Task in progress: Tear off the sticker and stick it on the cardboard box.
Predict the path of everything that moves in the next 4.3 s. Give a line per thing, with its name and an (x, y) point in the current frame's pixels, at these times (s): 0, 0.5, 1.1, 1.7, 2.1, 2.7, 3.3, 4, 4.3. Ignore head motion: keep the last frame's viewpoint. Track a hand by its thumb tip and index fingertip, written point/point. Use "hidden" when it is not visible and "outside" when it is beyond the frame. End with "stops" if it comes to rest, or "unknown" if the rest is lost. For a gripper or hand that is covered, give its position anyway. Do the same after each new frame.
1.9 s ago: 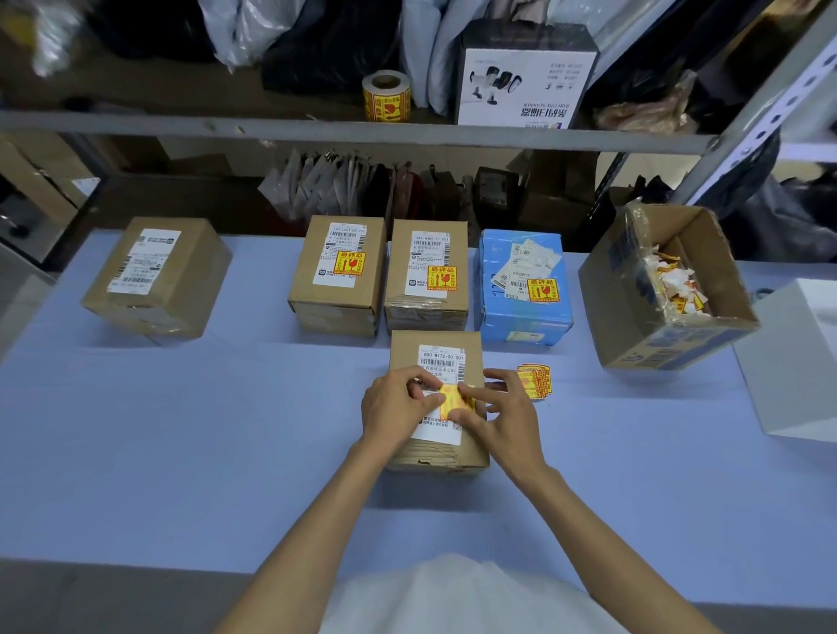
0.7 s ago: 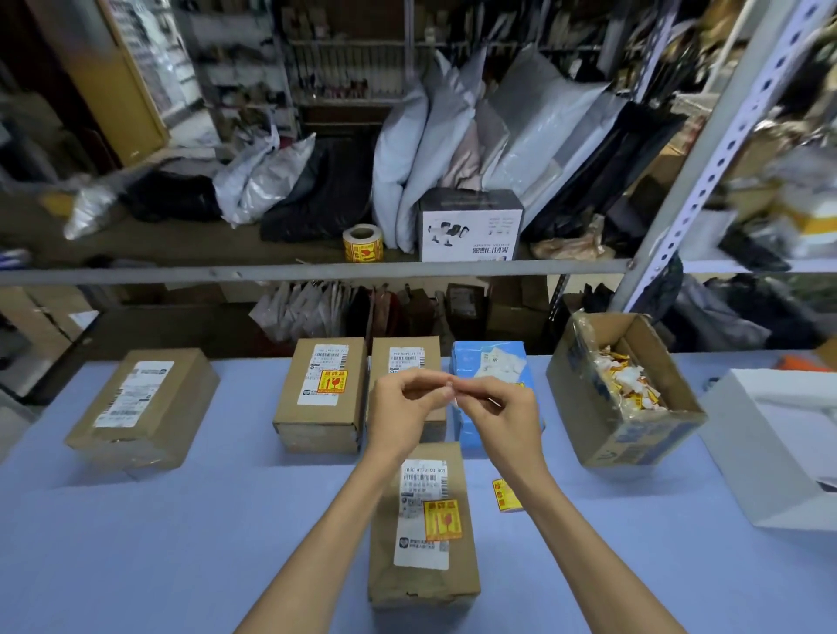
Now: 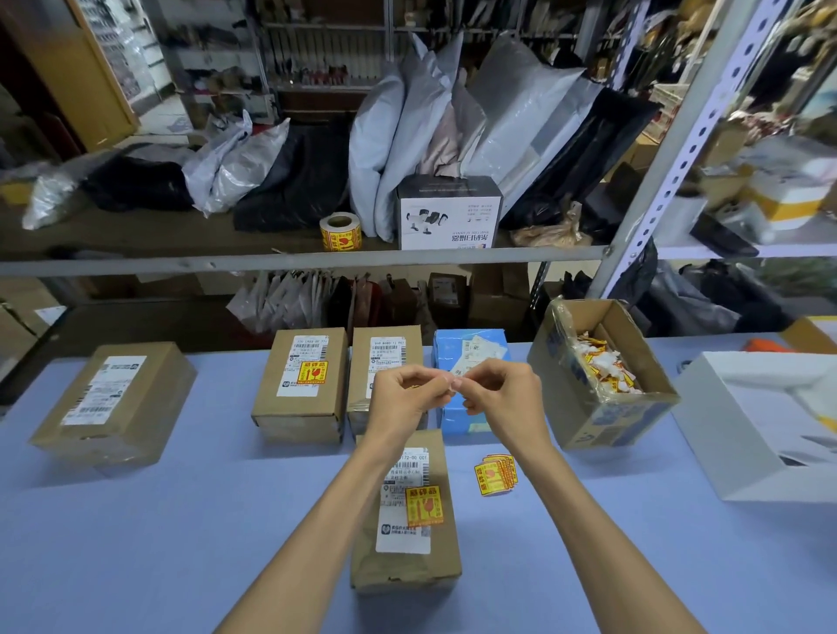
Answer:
brown cardboard box with shipping label: (407, 512) (407, 512) (407, 512) (407, 512) (407, 512) (402, 510) (301, 536) (191, 444) (202, 400)
white sticker backing paper: (454, 380) (454, 382) (513, 374) (634, 360) hidden hidden hidden hidden hidden
left hand: (449, 378)/(454, 377) (455, 377)/(449, 371) (519, 387)/(509, 368) (585, 353)/(588, 350) (565, 362)/(562, 354) (395, 503)/(368, 453) (263, 564)/(247, 522) (141, 458)/(133, 429) (158, 404)/(154, 383)
right hand: (450, 377)/(457, 383) (454, 385)/(451, 375) (517, 375)/(520, 379) (645, 370)/(635, 359) (614, 353)/(605, 344) (432, 482)/(440, 468) (309, 559)/(329, 517) (194, 446)/(206, 429) (202, 403)/(211, 389)

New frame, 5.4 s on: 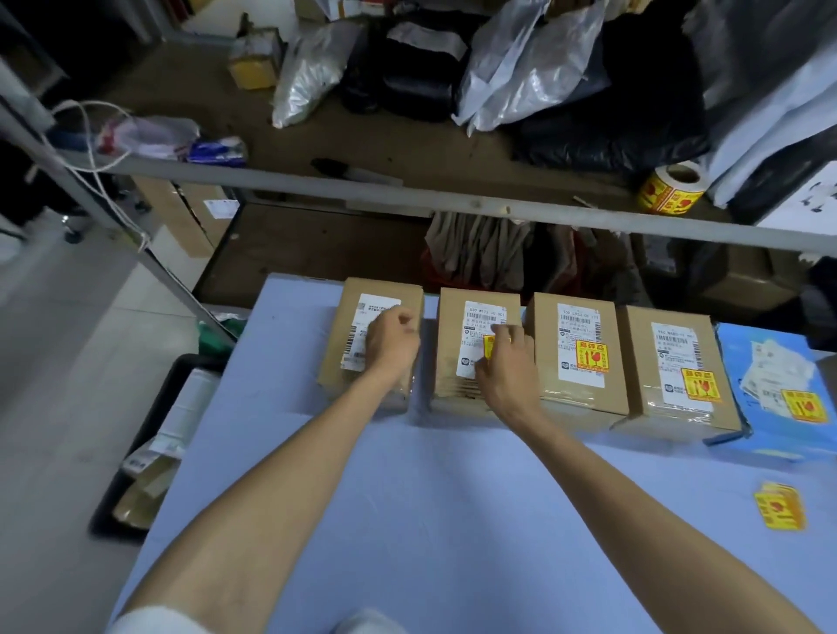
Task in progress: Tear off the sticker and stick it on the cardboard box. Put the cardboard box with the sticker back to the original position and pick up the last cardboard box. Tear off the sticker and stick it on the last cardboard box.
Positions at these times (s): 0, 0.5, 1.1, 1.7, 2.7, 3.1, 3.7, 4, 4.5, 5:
brown cardboard box with shipping label: (371, 341) (376, 353) (369, 462) (567, 527) (699, 527) (693, 525) (699, 528) (705, 529) (724, 539) (728, 554)
yellow and red fragile sticker: hidden hidden hidden hidden hidden hidden (788, 556) (793, 560) (833, 528) (824, 543)
left hand: (409, 334)/(412, 313) (363, 372)/(337, 345) (350, 516)/(328, 469) (580, 587)/(530, 512) (744, 577)/(690, 495) (737, 575)/(686, 497) (736, 571)/(691, 495) (739, 571)/(692, 496) (753, 568)/(760, 494) (812, 537)/(805, 522)
right hand: (484, 360)/(493, 331) (374, 357)/(418, 333) (380, 504)/(400, 449) (624, 594)/(639, 547) (813, 591)/(800, 536) (826, 546)/(815, 516) (804, 563)/(792, 539) (790, 576)/(822, 560) (818, 536)/outside (828, 535)/(826, 524)

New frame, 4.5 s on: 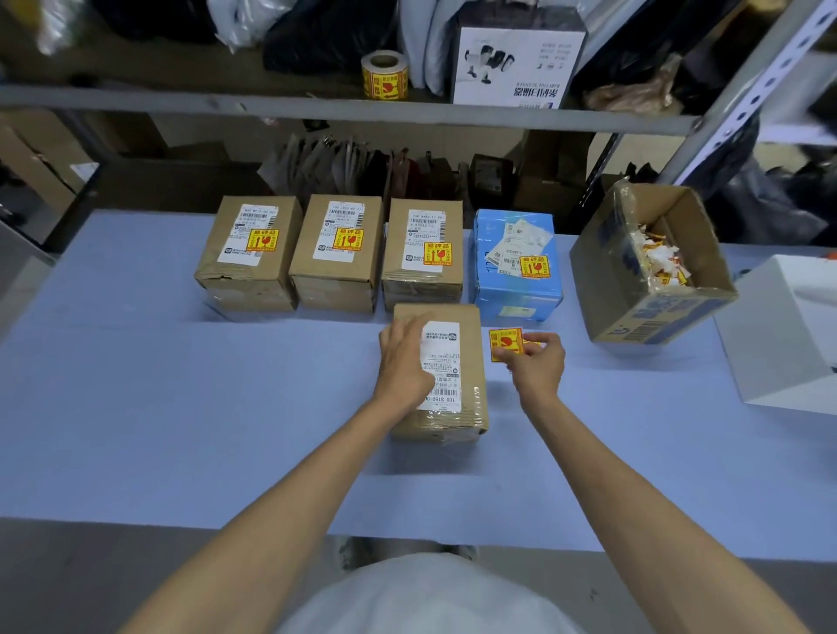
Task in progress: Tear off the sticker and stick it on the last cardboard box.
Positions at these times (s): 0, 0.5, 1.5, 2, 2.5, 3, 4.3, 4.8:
yellow and red fragile sticker: (506, 344) (448, 334) (454, 311) (456, 297) (446, 302) (444, 309) (443, 304) (440, 300)
left hand: (420, 372)/(430, 316) (444, 332)/(439, 322) (431, 313)/(435, 315) (435, 305)/(440, 307) (442, 301)/(445, 305) (441, 301)/(443, 306) (439, 293)/(436, 302) (420, 284)/(418, 291)
right hand: (493, 351)/(524, 339) (443, 324)/(444, 317) (461, 301)/(460, 303) (459, 301)/(468, 285) (451, 300)/(448, 297) (448, 301)/(443, 300) (456, 297)/(447, 301) (460, 302)/(454, 306)

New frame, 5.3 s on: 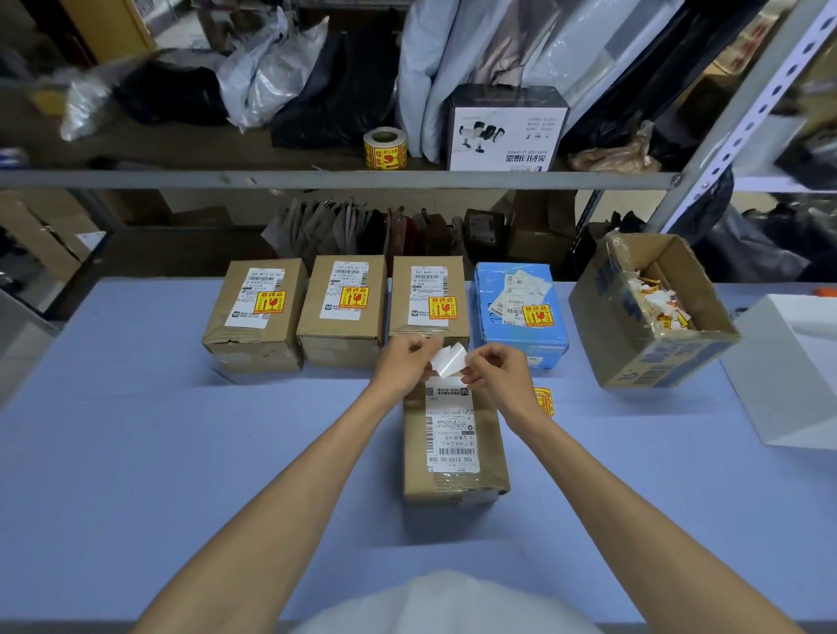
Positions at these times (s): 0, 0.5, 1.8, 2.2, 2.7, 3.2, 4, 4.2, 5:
yellow and red fragile sticker: (451, 361) (457, 360) (460, 367) (456, 366) (461, 398) (472, 425) (473, 437) stops
white sticker backing paper: (439, 356) (408, 348) hidden hidden hidden hidden hidden hidden hidden
left hand: (443, 339)/(446, 354) (405, 350)/(422, 346) (450, 357)/(448, 358) (447, 364)/(445, 371) (440, 388)/(435, 388) (456, 423)/(452, 418) (457, 431)/(436, 423) (456, 430)/(436, 422) (454, 431)/(429, 422)
right hand: (471, 356)/(466, 361) (480, 361)/(474, 365) (474, 354)/(468, 364) (471, 366)/(474, 366) (479, 396)/(477, 397) (486, 421)/(489, 422) (481, 436)/(505, 403) (486, 429)/(502, 405) (486, 426)/(505, 412)

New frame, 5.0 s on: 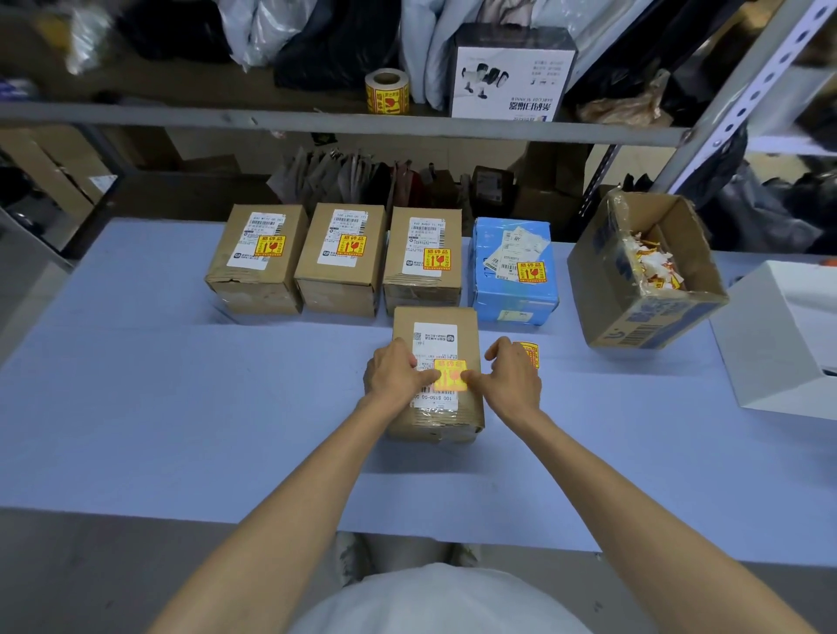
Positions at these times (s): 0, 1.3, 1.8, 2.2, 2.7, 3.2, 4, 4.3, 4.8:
white sticker backing paper: hidden hidden (424, 336) (434, 343) (441, 318) (450, 307) (513, 289) hidden hidden
left hand: (436, 372)/(413, 362) (421, 372)/(439, 370) (429, 351)/(417, 335) (426, 338)/(435, 331) (436, 319)/(440, 317) (452, 313)/(447, 312) (510, 292)/(509, 291) (622, 259)/(626, 258) (673, 236)/(677, 236)
right hand: (467, 370)/(487, 359) (442, 384)/(452, 367) (434, 342)/(434, 332) (435, 334)/(435, 325) (437, 316)/(438, 318) (453, 308)/(452, 308) (514, 289)/(510, 294) (633, 255)/(622, 253) (723, 241)/(709, 230)

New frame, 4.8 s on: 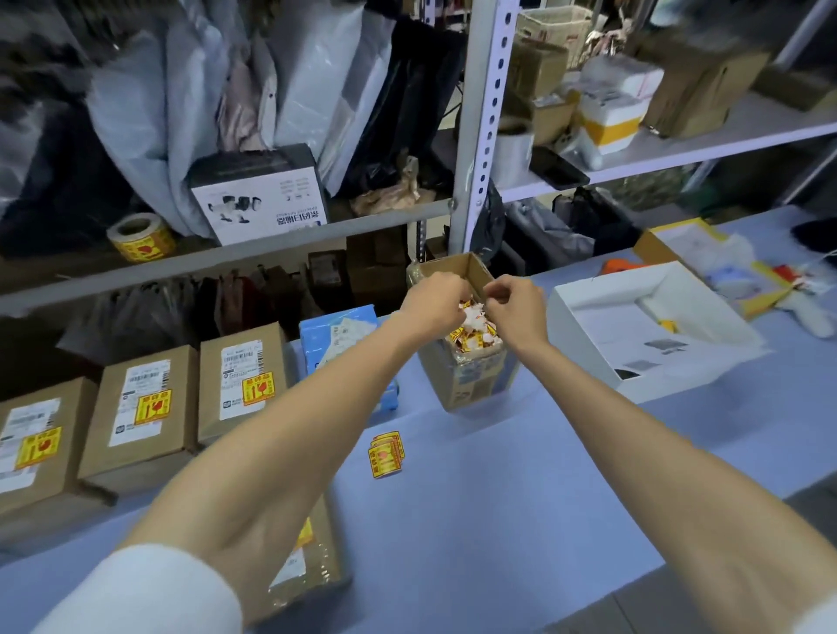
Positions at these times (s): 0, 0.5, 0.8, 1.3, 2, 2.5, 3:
brown cardboard box with shipping label: (301, 552) (301, 552) (280, 527) (184, 595) outside outside outside
yellow and red fragile sticker: (305, 532) (305, 532) (292, 527) (198, 591) outside outside outside
left hand: (453, 310)/(457, 308) (361, 383)/(362, 371) (275, 512)/(227, 485) (174, 627)/(136, 596) outside outside outside
right hand: (493, 303)/(481, 295) (374, 371)/(370, 358) (301, 496)/(315, 462) (189, 607)/(215, 545) outside outside outside

